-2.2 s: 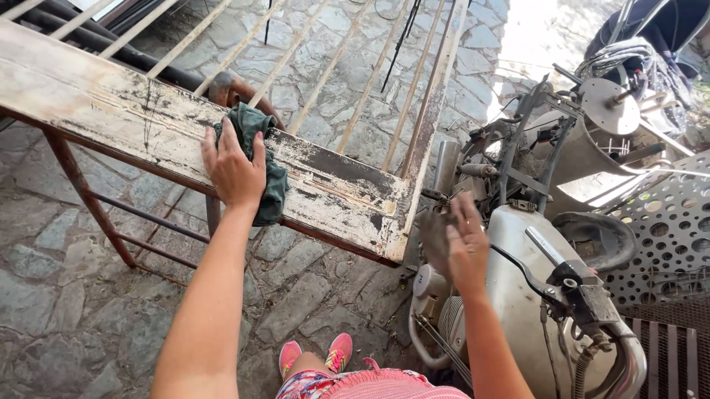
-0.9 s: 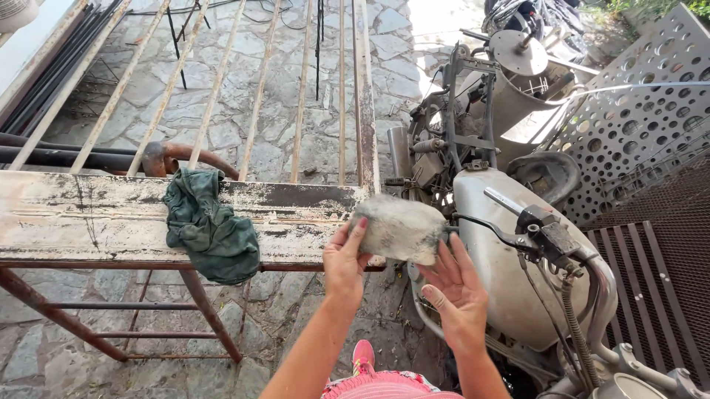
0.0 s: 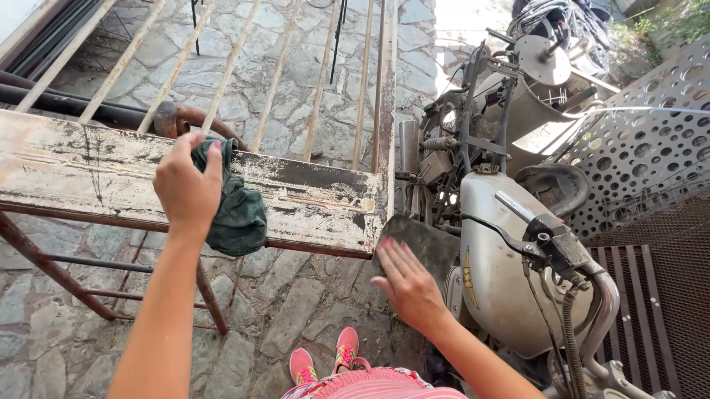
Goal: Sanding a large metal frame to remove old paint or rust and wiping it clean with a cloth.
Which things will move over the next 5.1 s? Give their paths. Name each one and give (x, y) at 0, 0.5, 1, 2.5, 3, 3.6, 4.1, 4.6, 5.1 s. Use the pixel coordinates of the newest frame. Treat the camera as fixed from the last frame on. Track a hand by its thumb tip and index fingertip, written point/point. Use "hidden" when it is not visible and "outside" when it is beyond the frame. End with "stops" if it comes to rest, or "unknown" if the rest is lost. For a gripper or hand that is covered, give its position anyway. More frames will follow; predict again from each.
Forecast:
worn sandpaper sheet: (419, 250) (394, 226) (409, 243) (405, 246) (406, 251) (396, 239) (408, 222) (402, 225) (403, 232)
left hand: (218, 146)/(207, 138) (221, 153)/(199, 146) (216, 146)/(195, 142) (213, 149)/(195, 144) stops
right hand: (370, 275)/(376, 245) (366, 274)/(379, 234) (357, 274)/(373, 233) (365, 283)/(373, 245) (368, 293)/(376, 253) (365, 279)/(381, 236) (359, 261)/(381, 220) (351, 279)/(383, 226) (353, 281)/(384, 228)

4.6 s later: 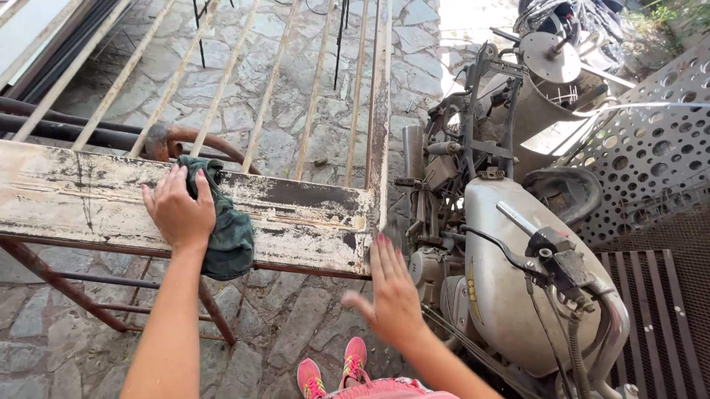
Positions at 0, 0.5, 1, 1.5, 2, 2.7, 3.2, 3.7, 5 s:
dark green cloth: (224, 222) (223, 220) (223, 220) (224, 221) (226, 218) (227, 219) (227, 219) (227, 216) (257, 231)
worn sandpaper sheet: (392, 242) (392, 249) (396, 230) (394, 238) (391, 155) (399, 152) (400, 163) (396, 259) (396, 182)
left hand: (199, 171)/(186, 167) (199, 171)/(187, 167) (199, 170)/(187, 166) (201, 171)/(187, 168) (203, 170)/(190, 167) (205, 171)/(190, 167) (203, 170)/(190, 167) (203, 169)/(189, 165) (264, 219)/(258, 194)
right hand: (339, 299)/(373, 243) (341, 301)/(374, 245) (343, 273)/(375, 225) (340, 288)/(374, 236) (333, 178)/(359, 152) (345, 173)/(370, 143) (342, 185)/(368, 153) (339, 304)/(364, 247) (352, 196)/(370, 173)

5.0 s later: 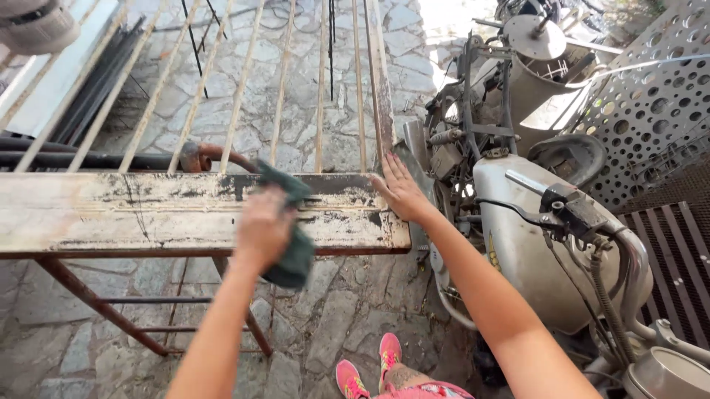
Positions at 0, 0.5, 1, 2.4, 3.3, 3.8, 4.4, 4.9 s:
dark green cloth: (288, 227) (409, 222) (406, 234) (304, 220) (309, 217) (391, 217) (393, 211) (394, 211)
worn sandpaper sheet: (408, 166) (410, 161) (412, 166) (409, 149) (402, 128) (405, 138) (400, 119) (392, 103)
left hand: (294, 215)/(284, 194) (430, 253)/(422, 223) (428, 260)/(413, 233) (302, 218)/(292, 203) (326, 213)/(316, 196) (427, 232)/(416, 209) (424, 213)/(406, 188) (415, 230)/(402, 192)
right hand: (370, 184)/(383, 163) (382, 179)/(380, 162) (375, 180)/(384, 159) (367, 172)/(380, 146) (367, 148)/(378, 125) (375, 159)/(381, 134) (369, 137)/(378, 116) (365, 120)/(375, 99)

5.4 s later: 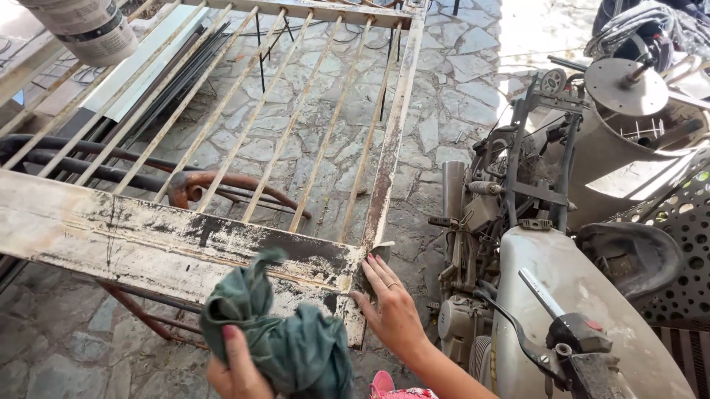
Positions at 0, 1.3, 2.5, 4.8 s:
dark green cloth: (277, 332) (392, 181) (6, 376) (394, 134)
worn sandpaper sheet: (374, 266) (469, 293) (342, 315) (436, 325)
left hand: (246, 327)/(258, 332) (409, 178)/(399, 148) outside (415, 131)/(411, 109)
right hand: (352, 294)/(365, 260) (496, 298)/(511, 275) (369, 308)/(383, 283) (489, 335)/(500, 315)

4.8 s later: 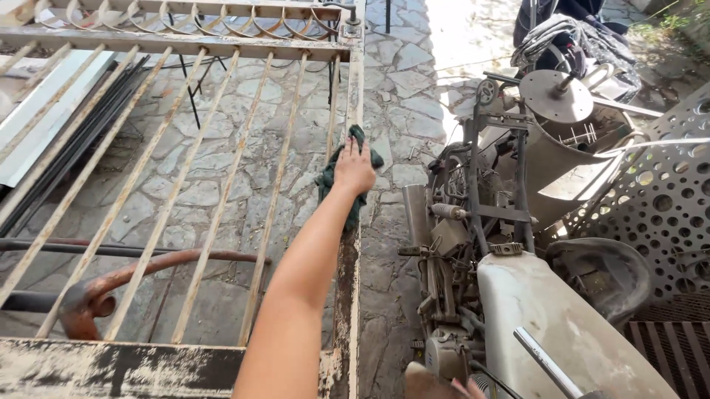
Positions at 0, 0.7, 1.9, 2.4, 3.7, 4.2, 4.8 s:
dark green cloth: (351, 175) (314, 380) outside (208, 397) outside outside outside
worn sandpaper sheet: (430, 385) (466, 333) (363, 317) (361, 291) hidden hidden (365, 241)
left hand: (373, 169)/(365, 145) outside/(372, 382) (163, 398)/(157, 363) (187, 398)/(169, 365) outside/(108, 391) outside outside/(185, 388)
right hand: (490, 388)/(495, 359) (513, 323)/(523, 290) (323, 350)/(355, 298) (319, 322)/(354, 278) (313, 300)/(349, 263) (325, 316)/(354, 272) (337, 266)/(355, 235)

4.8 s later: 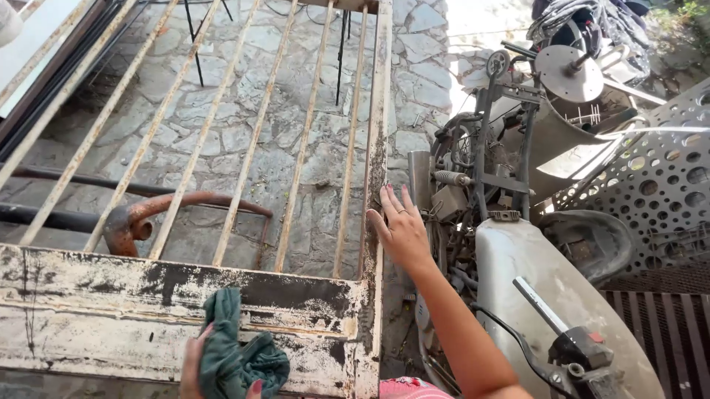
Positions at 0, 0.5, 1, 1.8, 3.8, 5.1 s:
dark green cloth: (240, 352) (311, 308) (366, 201) (376, 223) hidden hidden
worn sandpaper sheet: (393, 199) (404, 167) (392, 124) (393, 126) (404, 137) (391, 108)
left hand: (259, 373)/(217, 322) (334, 317)/(329, 291) (390, 214)/(383, 195) (404, 226)/(388, 180) unknown
right hand: (368, 220)/(382, 194) (360, 172)/(369, 154) (349, 135)/(361, 121) (350, 136)/(362, 120) (394, 177)/(376, 146) (388, 152)/(370, 126)

